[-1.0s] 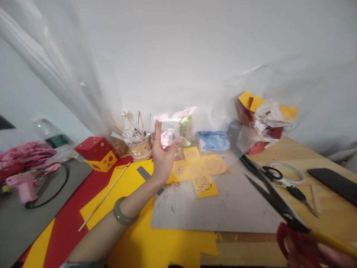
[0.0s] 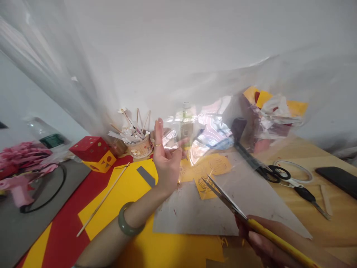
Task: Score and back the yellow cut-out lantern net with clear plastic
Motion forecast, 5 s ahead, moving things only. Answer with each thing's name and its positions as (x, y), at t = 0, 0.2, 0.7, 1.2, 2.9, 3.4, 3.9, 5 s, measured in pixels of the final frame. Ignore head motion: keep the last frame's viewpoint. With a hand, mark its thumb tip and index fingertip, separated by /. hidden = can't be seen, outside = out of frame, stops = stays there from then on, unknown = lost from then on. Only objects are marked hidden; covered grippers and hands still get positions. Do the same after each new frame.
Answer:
red and yellow handled scissors: (245, 220) (245, 219) (245, 220) (244, 221) hidden (230, 202) (231, 202) (233, 197)
large clear plastic sheet: (234, 134) (233, 135) (235, 129) (234, 130) (238, 142) (240, 142) (240, 141) (235, 145)
left hand: (184, 147)/(158, 118) (183, 148)/(156, 119) (181, 148)/(155, 119) (179, 147)/(154, 119) (190, 153)/(165, 127) (192, 154)/(166, 129) (192, 155)/(167, 127) (193, 155)/(172, 127)
right hand: (243, 229)/(244, 244) (239, 228)/(245, 243) (240, 233)/(245, 243) (237, 237)/(248, 250) unknown

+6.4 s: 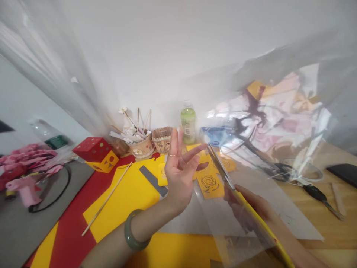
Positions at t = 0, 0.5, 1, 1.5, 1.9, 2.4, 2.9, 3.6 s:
red and yellow handled scissors: (234, 191) (232, 191) (232, 185) (231, 189) (227, 189) (228, 191) (228, 187) (223, 176)
large clear plastic sheet: (262, 138) (259, 134) (268, 134) (272, 133) (269, 142) (261, 146) (253, 177) (255, 184)
left hand: (201, 155)/(174, 128) (197, 154)/(174, 130) (206, 160)/(182, 132) (198, 150)/(182, 125) (195, 148)/(192, 131) (199, 151)/(172, 114) (207, 160)/(180, 123) (210, 172)/(188, 131)
right hand: (224, 198)/(230, 208) (223, 198)/(229, 209) (221, 193)/(221, 196) (220, 197)/(233, 208) (218, 203)/(222, 206) (217, 200)/(227, 209) (214, 196)/(227, 205) (211, 184)/(221, 190)

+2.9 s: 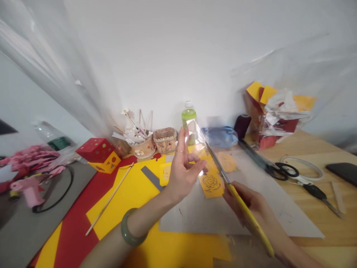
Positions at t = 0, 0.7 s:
red and yellow handled scissors: (229, 186) (224, 175)
large clear plastic sheet: (254, 175) (256, 182)
left hand: (209, 160)/(182, 123) (212, 171)/(190, 131)
right hand: (216, 195)/(228, 203) (213, 183)/(222, 189)

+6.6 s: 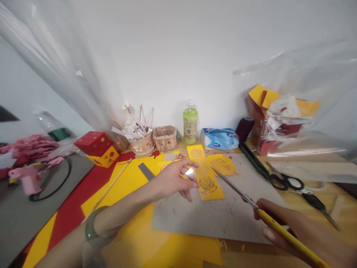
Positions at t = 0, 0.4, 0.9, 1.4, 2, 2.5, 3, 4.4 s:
red and yellow handled scissors: (258, 210) (262, 210) (275, 216) (297, 212) (223, 181) (248, 177) (226, 179) hidden
clear plastic strip: (162, 208) (167, 209) (181, 209) (201, 228) (185, 198) (185, 190) (190, 189) (191, 162)
left hand: (197, 185)/(199, 168) (202, 188)/(205, 171) (209, 189)/(210, 172) (222, 219)/(225, 212) (188, 184)/(193, 184) (192, 181)/(200, 184) (194, 180)/(199, 184) (196, 156)/(195, 157)
right hand: (255, 230)/(251, 220) (256, 221)/(263, 228) (267, 233)/(277, 237) (257, 216)/(258, 214) (220, 192)/(223, 194) (236, 186)/(243, 193) (225, 192)/(225, 195) unknown

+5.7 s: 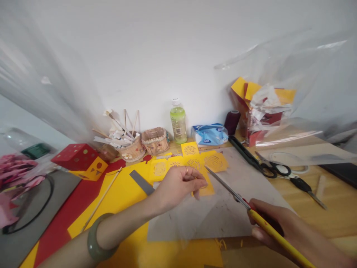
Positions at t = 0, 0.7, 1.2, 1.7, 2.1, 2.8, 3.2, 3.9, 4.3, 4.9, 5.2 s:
red and yellow handled scissors: (250, 209) (241, 208) (253, 174) (241, 169) (244, 167) stops
clear plastic strip: (187, 192) (187, 208) (156, 169) (141, 159) stops
small clear plastic square: hidden hidden (204, 193) (204, 185) (200, 177) (203, 189) (206, 189) (206, 192) stops
left hand: (207, 182)/(204, 184) (207, 192)/(204, 196) (170, 153)/(168, 142) (209, 186)/(209, 164) (199, 164)/(196, 162) (206, 180)/(212, 184) (209, 179)/(216, 186) (210, 177)/(219, 190) (210, 176)/(220, 195) stops
right hand: (241, 228)/(255, 233) (235, 226)/(251, 230) (256, 184)/(257, 178) (234, 173)/(230, 168) (201, 164)/(200, 167) (201, 172)/(201, 175) (200, 169)/(202, 180) (199, 175)/(202, 184) stops

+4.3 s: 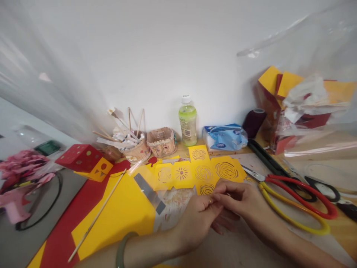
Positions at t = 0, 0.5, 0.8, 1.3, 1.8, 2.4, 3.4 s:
small clear plastic square: (220, 211) (220, 211) (220, 211) (220, 199) (214, 197) (215, 198) (215, 201)
left hand: (227, 196)/(239, 221) (226, 198)/(240, 222) (226, 198)/(240, 220) (218, 192)/(226, 191) (205, 192)/(215, 171) (208, 192)/(217, 176) (213, 184)/(226, 186)
right hand: (212, 194)/(214, 204) (212, 194)/(215, 203) (214, 194)/(215, 202) (222, 187)/(221, 182) (216, 191)/(211, 194) (216, 193)/(215, 201) (222, 196)/(226, 203)

